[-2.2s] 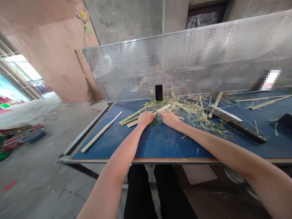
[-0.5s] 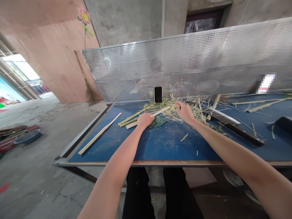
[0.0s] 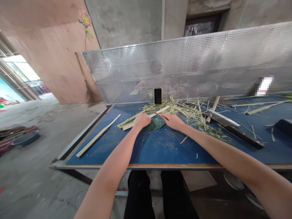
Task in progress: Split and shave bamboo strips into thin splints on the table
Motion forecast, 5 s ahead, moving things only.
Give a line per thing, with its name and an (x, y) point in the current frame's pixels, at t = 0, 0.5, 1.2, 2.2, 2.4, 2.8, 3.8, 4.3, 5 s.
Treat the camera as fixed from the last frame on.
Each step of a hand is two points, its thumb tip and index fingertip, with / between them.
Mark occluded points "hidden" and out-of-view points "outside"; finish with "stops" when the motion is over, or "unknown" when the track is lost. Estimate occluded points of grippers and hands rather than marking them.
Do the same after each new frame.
flat pale bamboo strip: (148, 117) (144, 118) (146, 116) (148, 117) (142, 118) (156, 112) (158, 115) (149, 116) (149, 117)
small yellow utility knife: (164, 117) (172, 112) (166, 116) (171, 114) (190, 104) (183, 106) (186, 107) (178, 112) (175, 113)
left hand: (149, 118)/(147, 121) (146, 119)/(145, 121) (146, 118)/(145, 119) (146, 119)/(146, 121) (142, 119)/(142, 121) (151, 115)/(150, 118) (154, 118)/(153, 120) (148, 120)/(147, 122) (147, 120)/(146, 122)
right hand: (163, 117)/(159, 115) (171, 111)/(167, 110) (165, 116)/(160, 115) (169, 114)/(167, 112) (186, 104)/(183, 103) (178, 104)/(178, 104) (181, 104)/(181, 105) (172, 111)/(172, 114) (168, 114)/(169, 115)

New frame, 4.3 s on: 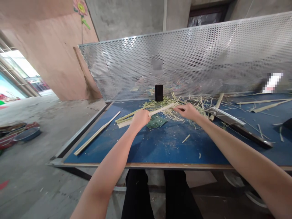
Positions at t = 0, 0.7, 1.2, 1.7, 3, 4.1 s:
small yellow utility knife: (180, 109) (177, 110) (177, 108) (180, 108) (187, 95) (169, 117)
right hand: (174, 109)/(174, 112) (170, 111)/(170, 113) (171, 111)/(171, 112) (173, 110)/(174, 110) (183, 98)/(182, 96) (165, 117)/(169, 121)

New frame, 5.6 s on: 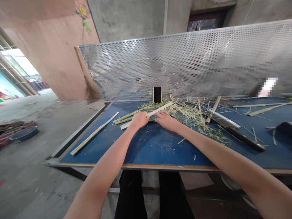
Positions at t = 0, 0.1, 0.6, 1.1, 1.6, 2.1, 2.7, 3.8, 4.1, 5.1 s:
flat pale bamboo strip: (148, 115) (148, 114) (143, 114) (142, 116) (144, 119) (145, 120) (148, 119) (150, 117) stops
green and maroon sandpaper sheet: (154, 119) (154, 120) (172, 108) (174, 110) (170, 109) (169, 112) (174, 114) (170, 115) (169, 117) (167, 116)
left hand: (148, 117)/(146, 119) (147, 116)/(146, 118) (144, 116)/(143, 117) (145, 117)/(143, 120) (148, 119)/(146, 122) (149, 120)/(148, 122) (152, 120)/(150, 120) (155, 116)/(150, 118) stops
right hand: (156, 122)/(154, 122) (158, 119)/(156, 120) (177, 102)/(177, 105) (175, 104)/(176, 105) (164, 114)/(158, 107) (162, 114)/(158, 114) (167, 109)/(175, 100) (164, 109)/(166, 111) (165, 109)/(165, 111) (163, 110)/(167, 113)

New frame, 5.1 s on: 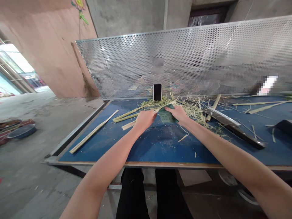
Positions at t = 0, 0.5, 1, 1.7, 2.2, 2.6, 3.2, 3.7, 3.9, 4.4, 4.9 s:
flat pale bamboo strip: (150, 115) (153, 113) (152, 115) (152, 117) (152, 117) (152, 117) (152, 118) (154, 113) (158, 112) (162, 113) (150, 113)
green and maroon sandpaper sheet: (167, 114) (167, 115) (165, 115) (172, 112) (171, 112) (169, 112) (164, 117) (190, 99) (190, 100) (185, 101) (190, 98)
left hand: (156, 114)/(152, 115) (158, 116)/(154, 116) (157, 117)/(154, 117) (157, 117)/(153, 119) (158, 116)/(153, 119) (157, 117)/(153, 120) (156, 118)/(153, 120) (157, 115)/(152, 119) (158, 115)/(152, 119) (159, 118)/(153, 121) (153, 115)/(149, 119)
right hand: (163, 108)/(167, 111) (163, 108)/(167, 111) (163, 108)/(167, 110) (167, 107)/(170, 110) (167, 107)/(172, 109) (166, 106)/(170, 109) (163, 109)/(166, 112) (191, 92)/(193, 96) (191, 94)/(194, 98) (186, 95)/(189, 99) (190, 91)/(191, 93)

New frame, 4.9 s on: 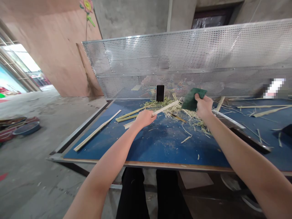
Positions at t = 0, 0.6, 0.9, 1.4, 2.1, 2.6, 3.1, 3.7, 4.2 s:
flat pale bamboo strip: (153, 114) (153, 119) stops
green and maroon sandpaper sheet: (193, 100) (175, 115) (170, 116) (169, 114) (166, 117) (166, 116) (168, 119) (173, 117) (167, 118)
left hand: (156, 116)/(152, 119) (155, 121)/(152, 123) stops
right hand: (193, 93)/(194, 94) (170, 115)/(171, 114) (167, 118)/(165, 113) (164, 115)/(167, 113) (164, 120)/(165, 118) (166, 117)/(164, 117) (166, 118)/(166, 121) (172, 116)/(169, 119) (166, 118)/(164, 120)

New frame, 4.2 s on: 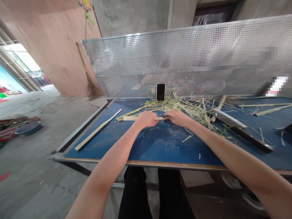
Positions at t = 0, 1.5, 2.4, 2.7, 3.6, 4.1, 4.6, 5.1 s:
green and maroon sandpaper sheet: (167, 117) (160, 114) (160, 113) (171, 110) (168, 113) (171, 113) (170, 112) (167, 112)
left hand: (157, 120)/(153, 120) (155, 117)/(155, 117) (154, 117)/(154, 117) (152, 116)/(152, 117) (154, 117)/(153, 118) (153, 116)/(152, 118) stops
right hand: (167, 117)/(165, 119) (163, 115)/(158, 113) (165, 115)/(159, 113) (173, 110)/(167, 109) (168, 113)/(165, 114) (171, 111)/(167, 112) (171, 111)/(167, 113) (168, 112)/(164, 113)

